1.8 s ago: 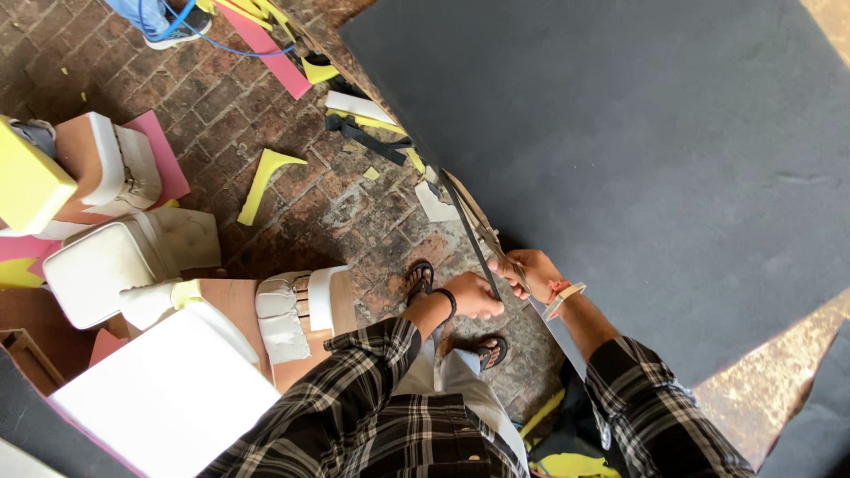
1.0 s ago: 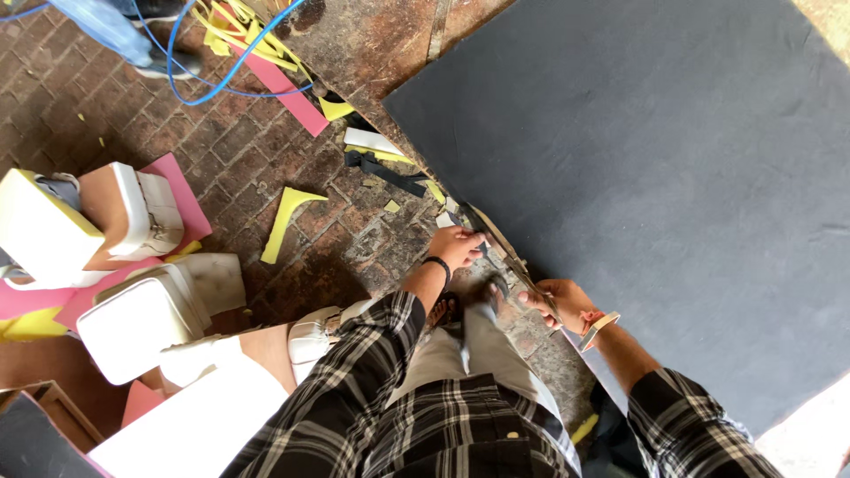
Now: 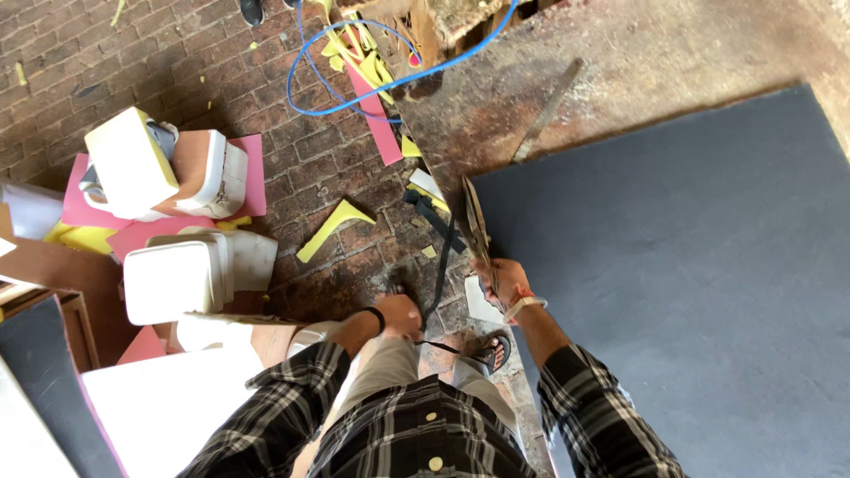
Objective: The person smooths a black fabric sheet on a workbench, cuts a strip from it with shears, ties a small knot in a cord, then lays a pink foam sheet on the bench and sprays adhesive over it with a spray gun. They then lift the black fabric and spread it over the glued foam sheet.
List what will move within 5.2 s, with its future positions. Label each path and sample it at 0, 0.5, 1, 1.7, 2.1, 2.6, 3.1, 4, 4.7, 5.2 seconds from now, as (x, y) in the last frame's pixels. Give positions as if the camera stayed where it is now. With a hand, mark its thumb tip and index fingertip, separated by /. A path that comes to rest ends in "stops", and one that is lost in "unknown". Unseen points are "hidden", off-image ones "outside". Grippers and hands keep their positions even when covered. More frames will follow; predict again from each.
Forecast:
large metal shears: (479, 239) (469, 244) (492, 214) (525, 122) (525, 122) (525, 122) (525, 122) hidden hidden hidden
thin black fabric strip: (440, 285) (341, 183) (398, 176) (437, 164) (442, 208) (400, 286) (388, 402) outside outside outside
left hand: (416, 338)/(409, 338) (334, 161)/(335, 153) (383, 173)/(389, 170) (459, 149)/(467, 150) (431, 187)/(449, 185) (397, 278)/(397, 286) (398, 386)/(398, 382) outside outside outside
right hand: (469, 256)/(476, 273) (448, 266)/(449, 284) (465, 221)/(459, 237) (459, 137)/(444, 135) (441, 235)/(435, 235) (390, 295)/(392, 291) (385, 389)/(390, 393) outside outside outside

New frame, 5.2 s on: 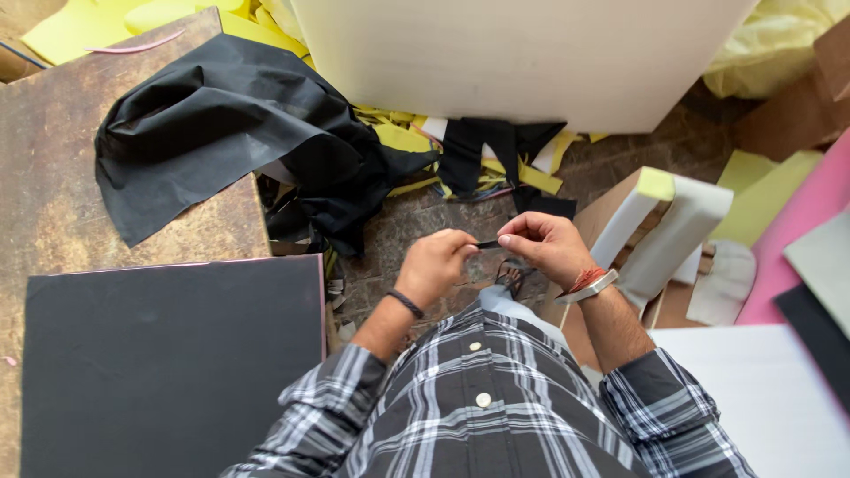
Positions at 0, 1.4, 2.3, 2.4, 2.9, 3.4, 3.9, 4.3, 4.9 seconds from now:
thin black fabric strip: (487, 244) (448, 153) (389, 162) (378, 164) (389, 164) (424, 125) (428, 83) (401, 115) (356, 129)
left hand: (476, 249)/(477, 244) (450, 168)/(426, 155) (383, 165)/(372, 146) (369, 162)/(355, 149) (363, 161)/(370, 170) (420, 137)/(420, 131) (435, 95)/(428, 85) (396, 124)/(376, 127) (333, 139)/(346, 138)
right hand: (504, 239)/(502, 236) (456, 158)/(462, 166) (395, 174)/(395, 173) (392, 172)/(391, 175) (407, 158)/(408, 156) (431, 136)/(434, 134) (439, 95)/(440, 95) (411, 109)/(408, 112) (372, 119)/(372, 120)

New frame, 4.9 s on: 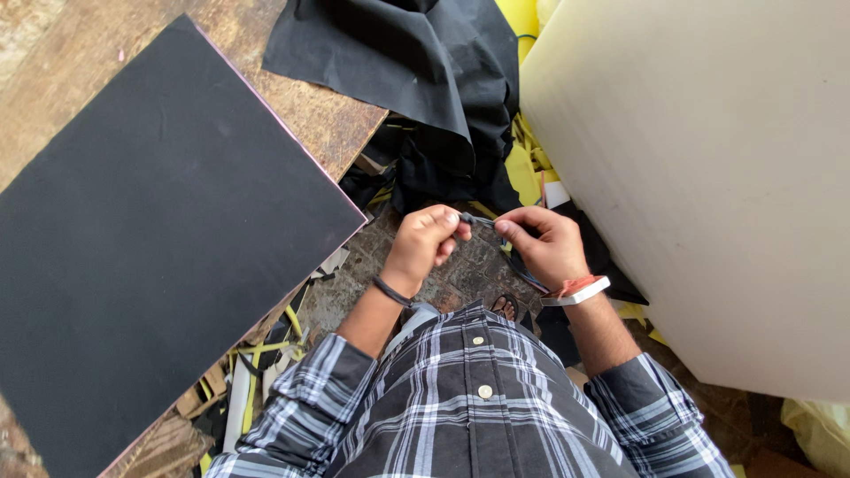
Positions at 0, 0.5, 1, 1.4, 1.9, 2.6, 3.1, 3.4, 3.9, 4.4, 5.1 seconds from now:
thin black fabric strip: (481, 222) (464, 235) (472, 231) (454, 238) (467, 250) (470, 257) (458, 245) (464, 236) (460, 236) (450, 232) (458, 249)
left hand: (457, 214)/(466, 221) (453, 240)/(452, 235) (462, 241)/(458, 228) (437, 225)/(426, 208) (456, 247)/(456, 239) (459, 262)/(447, 253) (457, 247)/(446, 241) (456, 242)/(456, 234) (446, 235)/(457, 224) (434, 226)/(448, 217) (453, 255)/(442, 245)
right hand: (499, 228)/(499, 225) (468, 245)/(474, 245) (479, 234)/(477, 234) (469, 252)/(470, 257) (477, 249)/(475, 260) (450, 264)/(464, 257) (458, 248)/(460, 241) (472, 243)/(469, 236) (470, 243)/(471, 236) (460, 244)/(462, 240) (445, 255)/(458, 253)

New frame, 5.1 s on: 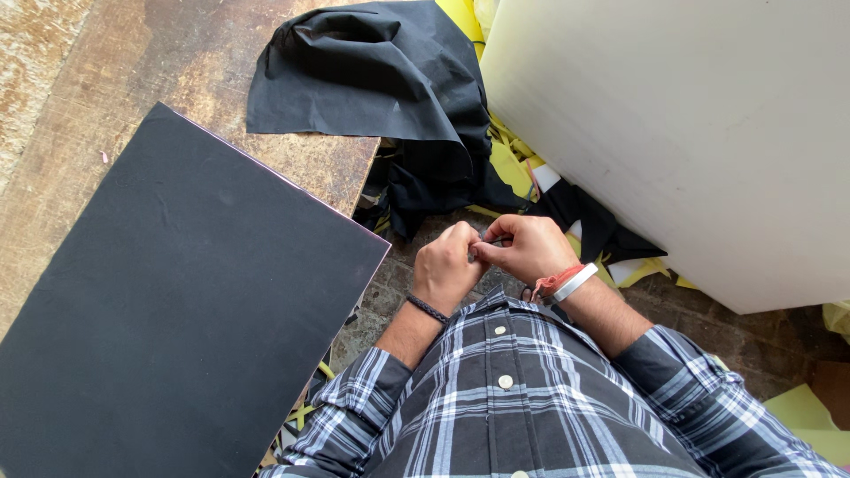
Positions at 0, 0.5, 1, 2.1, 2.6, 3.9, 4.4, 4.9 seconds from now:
thin black fabric strip: (489, 240) (480, 230) (490, 236) (488, 244) (484, 238) (470, 241) (459, 250) (410, 230)
left hand: (485, 248)/(472, 242) (474, 243)/(472, 232) (478, 246)/(477, 245) (480, 250)/(466, 246) (477, 248)/(475, 232) (472, 246)/(477, 230) (461, 250)/(450, 256) (376, 257)/(385, 254)
right hand: (479, 249)/(489, 245) (488, 243)/(486, 236) (497, 233)/(495, 225) (475, 251)/(482, 242) (481, 248)/(484, 235) (497, 245)/(496, 206) (458, 265)/(443, 249) (409, 241)/(398, 231)

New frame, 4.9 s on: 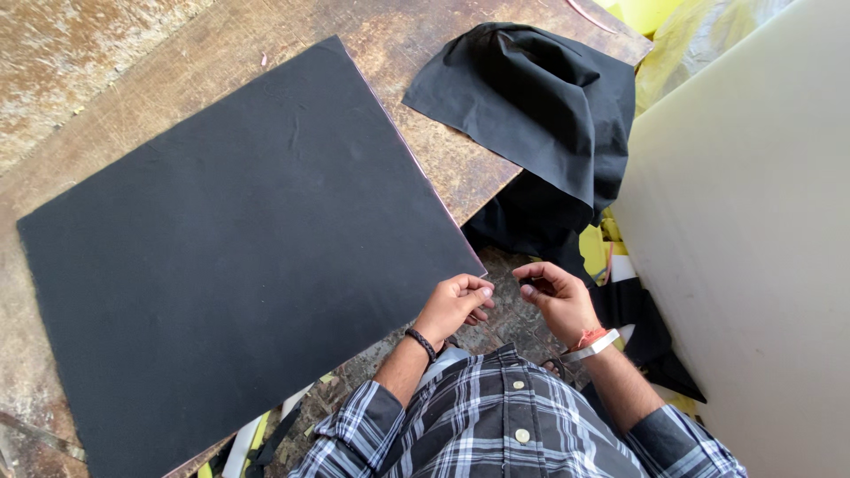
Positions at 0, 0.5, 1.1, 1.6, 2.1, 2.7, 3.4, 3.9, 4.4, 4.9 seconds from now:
black fabric-covered foam sheet with grey back: (239, 252) (239, 252) (239, 252) (235, 246) (224, 269) (419, 274) outside outside outside outside
left hand: (485, 290)/(491, 289) (476, 267)/(481, 267) (459, 268)/(460, 264) (374, 310)/(371, 303) (325, 368)/(301, 326) (333, 382)/(360, 361) outside outside outside outside
right hand: (523, 291)/(517, 277) (528, 237)/(521, 247) (557, 94)/(547, 103) (427, 248)/(433, 245) (404, 272)/(388, 278) (541, 396)/(543, 373) outside outside outside outside

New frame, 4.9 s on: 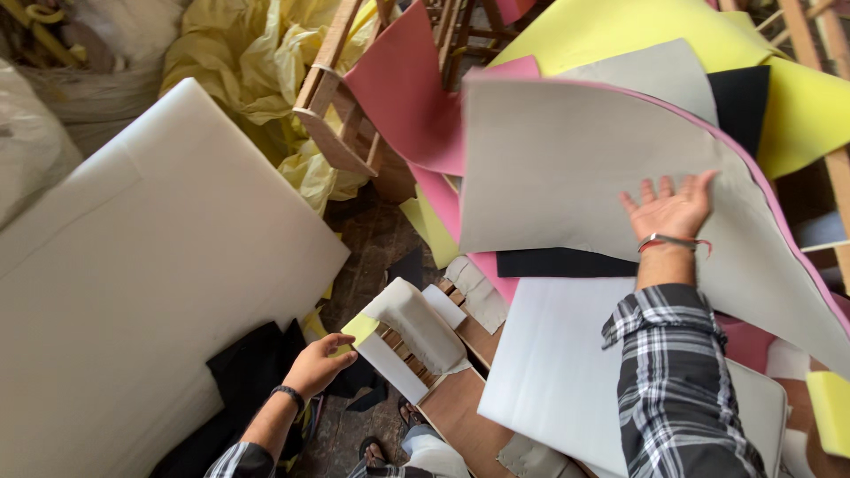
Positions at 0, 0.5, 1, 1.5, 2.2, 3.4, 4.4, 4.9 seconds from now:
black fabric-covered foam sheet with grey back: (644, 186) (583, 245) (559, 255) (556, 223) (535, 88) (558, 73) (539, 333) hidden
pink foam sheet: (425, 100) (425, 100) (425, 100) (425, 100) (425, 100) outside outside outside
left hand: (354, 356)/(351, 341) (341, 344)/(341, 330) (328, 299)/(336, 290) (362, 267)/(370, 261) (382, 104)/(380, 86) outside outside outside
right hand: (710, 167)/(685, 170) (542, 208)/(535, 220) (564, 248)/(558, 250) (594, 230)/(638, 215) (538, 103)/(564, 100) (534, 178)/(502, 168) unknown

